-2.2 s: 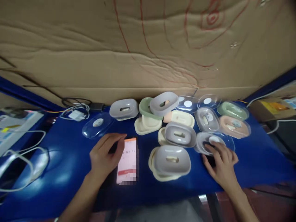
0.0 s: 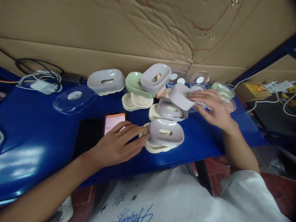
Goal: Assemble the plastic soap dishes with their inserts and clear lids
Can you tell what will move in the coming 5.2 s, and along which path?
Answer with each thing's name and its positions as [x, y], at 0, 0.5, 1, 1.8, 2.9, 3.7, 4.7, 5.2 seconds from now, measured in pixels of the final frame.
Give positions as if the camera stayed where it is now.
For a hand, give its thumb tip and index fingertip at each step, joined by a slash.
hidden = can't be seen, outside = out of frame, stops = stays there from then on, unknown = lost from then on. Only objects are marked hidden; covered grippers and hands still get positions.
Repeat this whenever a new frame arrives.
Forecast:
grey soap dish insert: [181, 97] [176, 92] stops
grey soap dish insert: [200, 97] [200, 97] [196, 104] [205, 101] [188, 89] stops
clear plastic lid: [201, 94] [201, 94] [199, 101] hidden [193, 118] stops
peach soap dish insert: [228, 106] [228, 106] [228, 106] hidden [215, 107] [209, 107] [196, 90] [196, 90]
clear plastic lid: [230, 104] [230, 104] [230, 104] hidden [220, 103] hidden [223, 107] [223, 107]
left hand: [141, 139]/[148, 136] [142, 143]/[149, 142] [143, 144]/[149, 143] [144, 144]/[148, 143] [145, 146]/[149, 145] stops
right hand: [197, 106]/[192, 99] [194, 103]/[200, 90] [197, 102]/[197, 96] [222, 95]/[209, 93] [217, 105]/[219, 96] [205, 112]/[205, 109] [222, 91]/[226, 79] [217, 96]/[227, 86]

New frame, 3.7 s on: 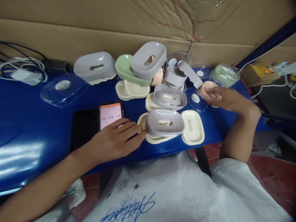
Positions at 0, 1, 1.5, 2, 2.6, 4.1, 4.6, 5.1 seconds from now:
peach soap dish insert: [210, 93] [198, 71] stops
green soap dish insert: [225, 76] [223, 74] [222, 75] [210, 59] [133, 108] [233, 58] [212, 73] [214, 72]
clear plastic lid: [227, 73] [226, 71] [226, 72] [223, 53] [190, 37] hidden hidden hidden
cream soap dish base: hidden hidden hidden [190, 62] [135, 108] hidden hidden [59, 75]
left hand: [142, 135]/[146, 134] [141, 134]/[143, 134] [140, 135]/[144, 134] [140, 134]/[120, 94] [135, 133]/[111, 89] unknown
right hand: [206, 99]/[206, 95] [226, 74]/[231, 60] [220, 81]/[231, 69] [208, 84]/[234, 39] [185, 59]/[193, 26] [237, 57]/[234, 64] [210, 79]/[208, 76] [199, 90]/[193, 85]

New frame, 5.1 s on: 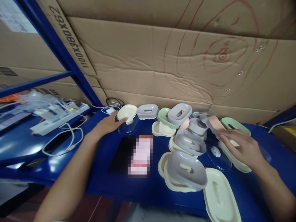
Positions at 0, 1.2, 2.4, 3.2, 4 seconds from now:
cream soap dish base: [221, 196] [221, 196] [227, 192] [205, 175] [212, 176]
grey soap dish insert: [187, 170] [220, 147] [201, 112] stops
cream soap dish base: [179, 183] [190, 185] [167, 106] [154, 108] [154, 108]
cream soap dish base: [163, 166] [163, 166] [163, 166] [172, 183] [171, 173]
grey soap dish insert: [190, 143] [190, 143] [190, 143] [190, 143] [198, 138]
left hand: [128, 118]/[120, 112] [177, 190]/[188, 175] [162, 116]/[161, 107] [166, 206]/[174, 191] [171, 196]/[178, 176]
right hand: [221, 141]/[215, 136] [224, 150]/[224, 141] outside/[215, 209] [203, 173]/[198, 163] [214, 136]/[204, 131]

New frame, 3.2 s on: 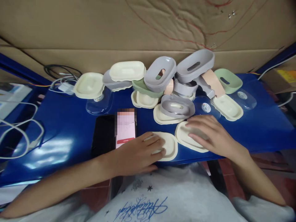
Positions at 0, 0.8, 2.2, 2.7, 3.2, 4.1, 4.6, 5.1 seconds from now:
clear plastic lid: [207, 109] [207, 109] [207, 109] [207, 109] [204, 107] [204, 112] [163, 141] [161, 142]
cream soap dish base: [192, 136] [200, 135] stops
cream soap dish base: [163, 146] [161, 140] [158, 139] [166, 142] [166, 140] [168, 140] hidden hidden
grey soap dish insert: [178, 107] [186, 100] [156, 140] [164, 143] [164, 141] [165, 141] [160, 145] [160, 145]
left hand: [158, 165]/[165, 154] [161, 159]/[166, 144] [138, 147]/[148, 150] [153, 160]/[153, 154] [149, 151]/[152, 153] [154, 153]/[155, 152] [152, 154]/[161, 142] [153, 151]/[162, 141]
right hand: [190, 134]/[185, 126] [205, 94]/[193, 90] [168, 154]/[160, 146] [189, 119]/[184, 103] [200, 115]/[203, 104] [199, 121]/[201, 101] [175, 155]/[165, 135] [162, 160]/[156, 137]

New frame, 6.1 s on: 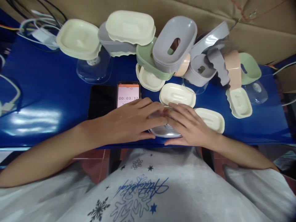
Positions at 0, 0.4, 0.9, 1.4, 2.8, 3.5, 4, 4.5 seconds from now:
grey soap dish insert: [201, 70] [201, 70] [201, 70] [201, 70] [200, 69] [224, 74] [172, 119] [173, 120]
clear plastic lid: [166, 124] [165, 125] [295, 106] [276, 111] [288, 118] stops
grey soap dish insert: [165, 128] [164, 128] [280, 103] [271, 113] [285, 120] stops
cream soap dish base: [178, 96] [178, 96] [178, 96] [178, 96] [169, 112] [168, 117] [172, 115] [173, 120]
left hand: [154, 133]/[168, 121] [157, 139]/[168, 122] [159, 120]/[162, 117] [161, 122]/[160, 121] [155, 124]/[164, 126] [152, 121]/[157, 118] [154, 119]/[177, 123] [159, 125]/[165, 124]
right hand: [165, 143]/[162, 118] [168, 140]/[163, 120] [246, 118]/outside [253, 108]/[287, 108] [200, 89]/[201, 72] [252, 91]/[257, 74] [187, 138]/[181, 126] [192, 130]/[181, 125]

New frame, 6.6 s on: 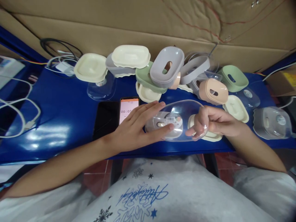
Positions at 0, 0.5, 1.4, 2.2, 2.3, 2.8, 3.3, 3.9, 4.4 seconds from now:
clear plastic lid: [180, 120] [172, 130] [164, 121] [137, 108] [83, 106] [43, 122] [52, 118] stops
grey soap dish insert: [163, 125] [164, 125] [164, 125] [140, 113] [90, 108] [51, 124] [61, 118] stops
cream soap dish base: [205, 129] [205, 129] [205, 129] [205, 129] [206, 127] [187, 119] [189, 117] [172, 121] [171, 125]
peach soap dish insert: [214, 92] [214, 92] [214, 92] [214, 92] [214, 92] [214, 92] [212, 87] [200, 94] [171, 115]
cream soap dish base: [162, 125] [162, 125] hidden [139, 112] [92, 108] [58, 128] [67, 121] stops
left hand: [160, 133]/[172, 127] [155, 141]/[171, 131] [152, 135]/[163, 124] [135, 127]/[133, 105] [96, 122]/[77, 100] [64, 133]/[42, 113] [94, 125]/[72, 92] [158, 131]/[171, 132] [152, 124]/[164, 126]
right hand: [208, 129]/[206, 129] [192, 137]/[184, 114] [179, 134]/[167, 117] [195, 122]/[187, 107] [200, 122]/[193, 116] [188, 126]/[178, 116] [206, 105]/[200, 96] [206, 110]/[196, 96] [180, 132]/[169, 121]

